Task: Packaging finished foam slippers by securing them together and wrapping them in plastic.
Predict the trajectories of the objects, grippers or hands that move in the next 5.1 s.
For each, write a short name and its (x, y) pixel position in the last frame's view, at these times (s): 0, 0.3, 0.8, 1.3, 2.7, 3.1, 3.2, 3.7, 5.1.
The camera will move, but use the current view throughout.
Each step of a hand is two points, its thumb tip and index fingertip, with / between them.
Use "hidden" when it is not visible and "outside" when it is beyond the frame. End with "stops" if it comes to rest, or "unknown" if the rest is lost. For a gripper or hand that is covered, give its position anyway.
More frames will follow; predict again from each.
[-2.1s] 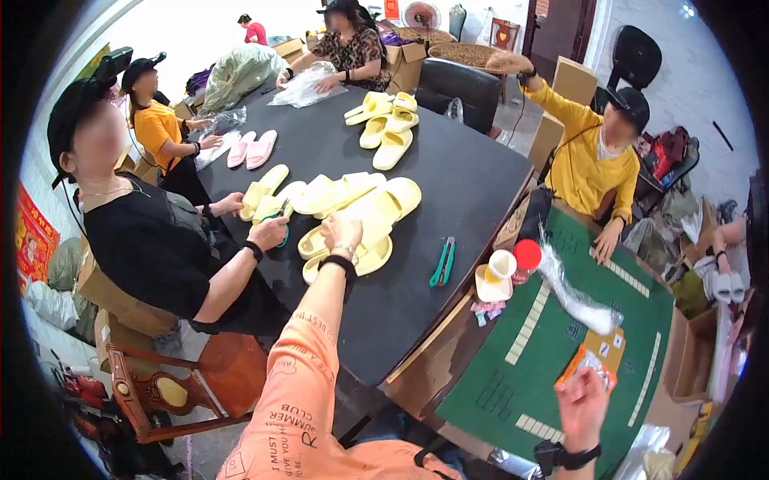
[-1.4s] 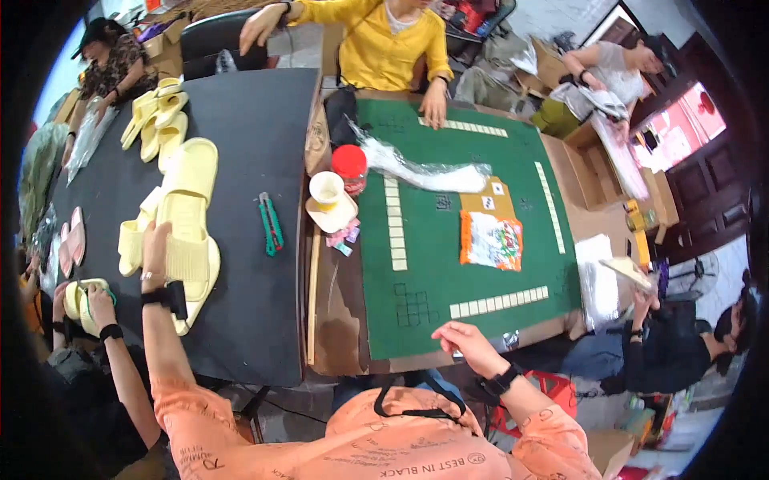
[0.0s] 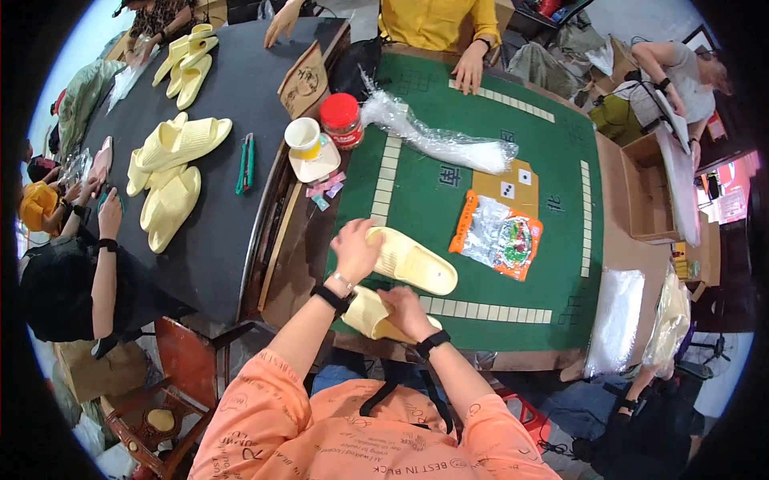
yellow foam slipper: (412, 262) (399, 246) (408, 281) (402, 281) (408, 285) (411, 294) (412, 289) (391, 260) (402, 276)
yellow foam slipper: (379, 316) (386, 311) (375, 303) (375, 303) (375, 303) (366, 296) (364, 295) (353, 285) (360, 273)
left hand: (383, 239)/(372, 222) (362, 300)/(335, 276) (356, 261)/(354, 236) (299, 235)/(298, 230) (326, 215)/(326, 196) (345, 261)/(350, 247) (358, 269)/(363, 257) (366, 300)/(372, 301) (392, 280)/(382, 284)
right hand: (386, 314)/(380, 292) (425, 269)/(440, 250) (421, 310)/(433, 297) (413, 303)/(426, 289) (401, 295)/(405, 282) (344, 260)/(344, 240) (349, 263)/(351, 244) (408, 285)/(410, 286) (413, 309)/(412, 303)

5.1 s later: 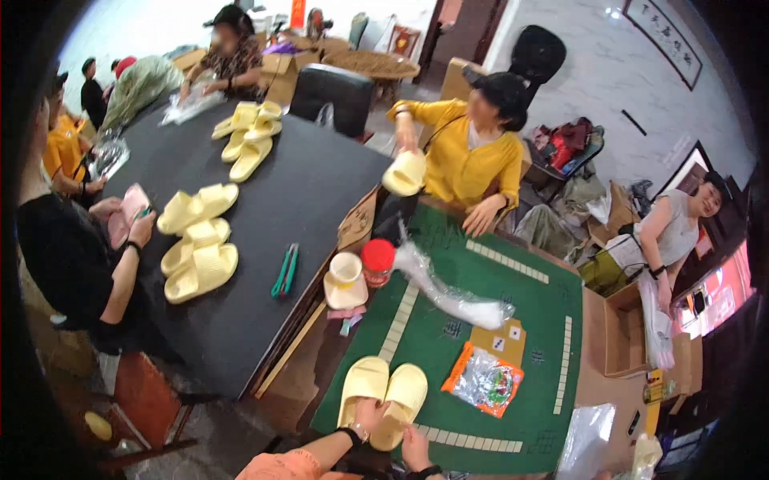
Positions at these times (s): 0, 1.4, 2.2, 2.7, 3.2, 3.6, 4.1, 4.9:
yellow foam slipper: (363, 391) (379, 386) stops
left hand: (390, 403)/(380, 405) (370, 409)/(370, 406) (372, 431)/(373, 430) (359, 401)/(365, 404) (367, 400)/(369, 405) (368, 399)/(371, 400) (343, 418)/(343, 423) (360, 399)/(361, 399)
right hand: (406, 430)/(405, 425) (406, 418)/(402, 420) (403, 424)/(400, 423) (400, 410)/(396, 412) (400, 405)/(396, 405) (400, 404)/(400, 405) (399, 407)/(398, 408) (390, 412)/(393, 409)

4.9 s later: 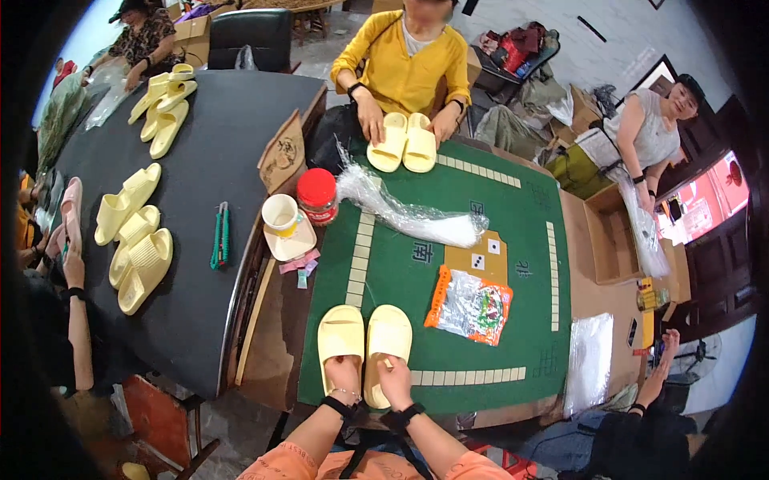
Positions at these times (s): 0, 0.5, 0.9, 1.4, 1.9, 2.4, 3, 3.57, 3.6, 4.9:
thin plastic tie: hidden (425, 297) (389, 293) (365, 305) (370, 308) (380, 311) (389, 307) (381, 317) stops
left hand: (347, 354)/(348, 353) (357, 350)/(362, 352) (356, 357)/(351, 361) (366, 355)/(355, 359) (361, 316)/(364, 306) (368, 318)/(375, 314) (378, 308)/(382, 308) (374, 313)/(380, 316) (374, 313)/(380, 316) (370, 310)/(375, 312)
right hand: (381, 362)/(384, 358) (419, 302)/(434, 312) (389, 304)/(386, 305) (366, 311)/(369, 314) (370, 314)/(370, 317) (386, 317)/(384, 318) (398, 312)/(390, 318) (388, 319)/(387, 320) stops

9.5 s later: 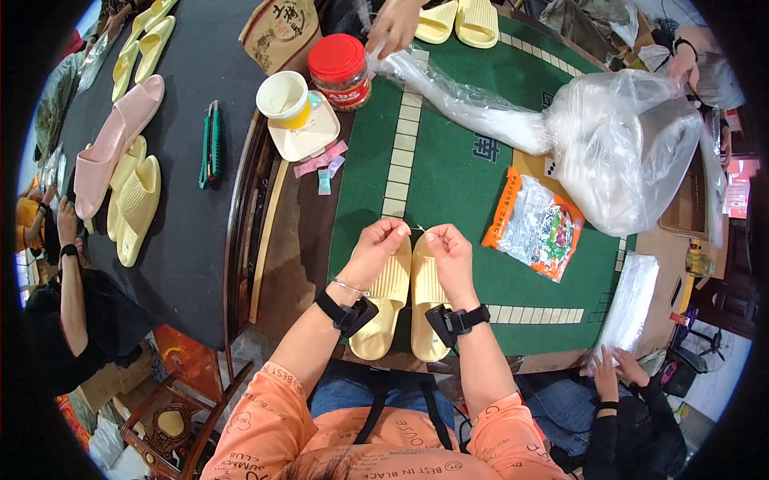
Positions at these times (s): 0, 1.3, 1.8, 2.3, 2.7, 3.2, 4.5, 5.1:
yellow foam slipper: (429, 300) (578, 351) (638, 464) (638, 464) hidden hidden hidden hidden
yellow foam slipper: (382, 300) (550, 327) (649, 420) (649, 420) (649, 420) hidden hidden hidden
large translucent plastic bag: (625, 150) (625, 150) (625, 150) (631, 155) (653, 151) (615, 146) (636, 171) (636, 171)
wrapped bundle of white plastic ties: hidden hidden hidden hidden hidden hidden (693, 333) (532, 224)
right hand: (428, 235)/(426, 237) (556, 306)/(547, 315) (657, 246)/(654, 247) (643, 198)/(640, 197) (644, 162)/(644, 147) (611, 168)/(621, 158) (728, 322)/(723, 317) (492, 338)/(502, 292)

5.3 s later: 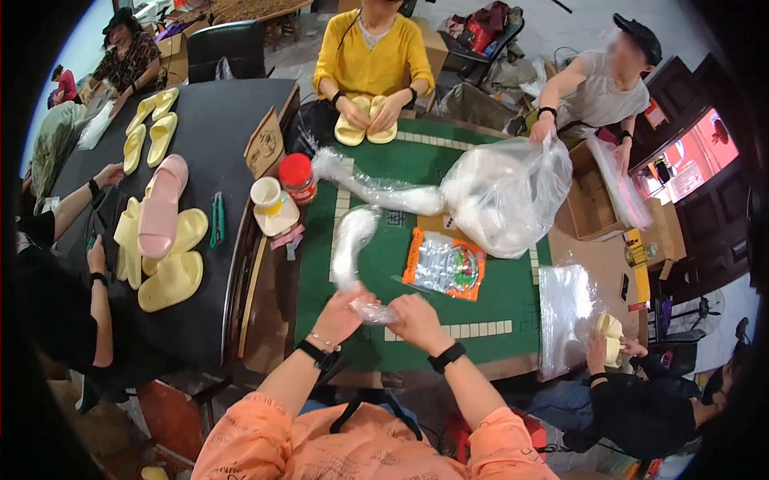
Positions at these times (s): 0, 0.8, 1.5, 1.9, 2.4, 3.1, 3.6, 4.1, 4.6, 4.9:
wrapped bundle of white plastic ties: (348, 274) (335, 309) (323, 318) (326, 318) (325, 312) stops
orange and clear plastic packet: (445, 264) (445, 264) (445, 264) (445, 264) (445, 264) (448, 223) (352, 211) (291, 206) stops
pink foam slipper: (159, 216) (159, 216) (159, 216) (159, 216) (159, 216) (159, 216) (159, 216) (128, 219) (175, 292) (345, 341)
pink foam slipper: (172, 176) (172, 176) (172, 176) (172, 176) (172, 176) (172, 176) (172, 176) (167, 176) (283, 201) (374, 282)
left hand: (357, 286)/(361, 291) (327, 293)/(300, 283) (291, 281)/(293, 283) (308, 298)/(306, 301) (280, 315)/(280, 314) (280, 327)/(286, 327) (166, 266)/(149, 262) (161, 238)/(162, 229) (184, 327)/(189, 308) (305, 356)/(312, 339)
right hand: (393, 323)/(395, 308) (417, 299)/(425, 295) (453, 317)/(459, 310) (423, 336)/(425, 334) (442, 289)/(437, 293) (453, 248)/(457, 247) (353, 226)/(353, 234) (310, 270)/(314, 251) (246, 273)/(257, 243) (415, 298)/(407, 284)

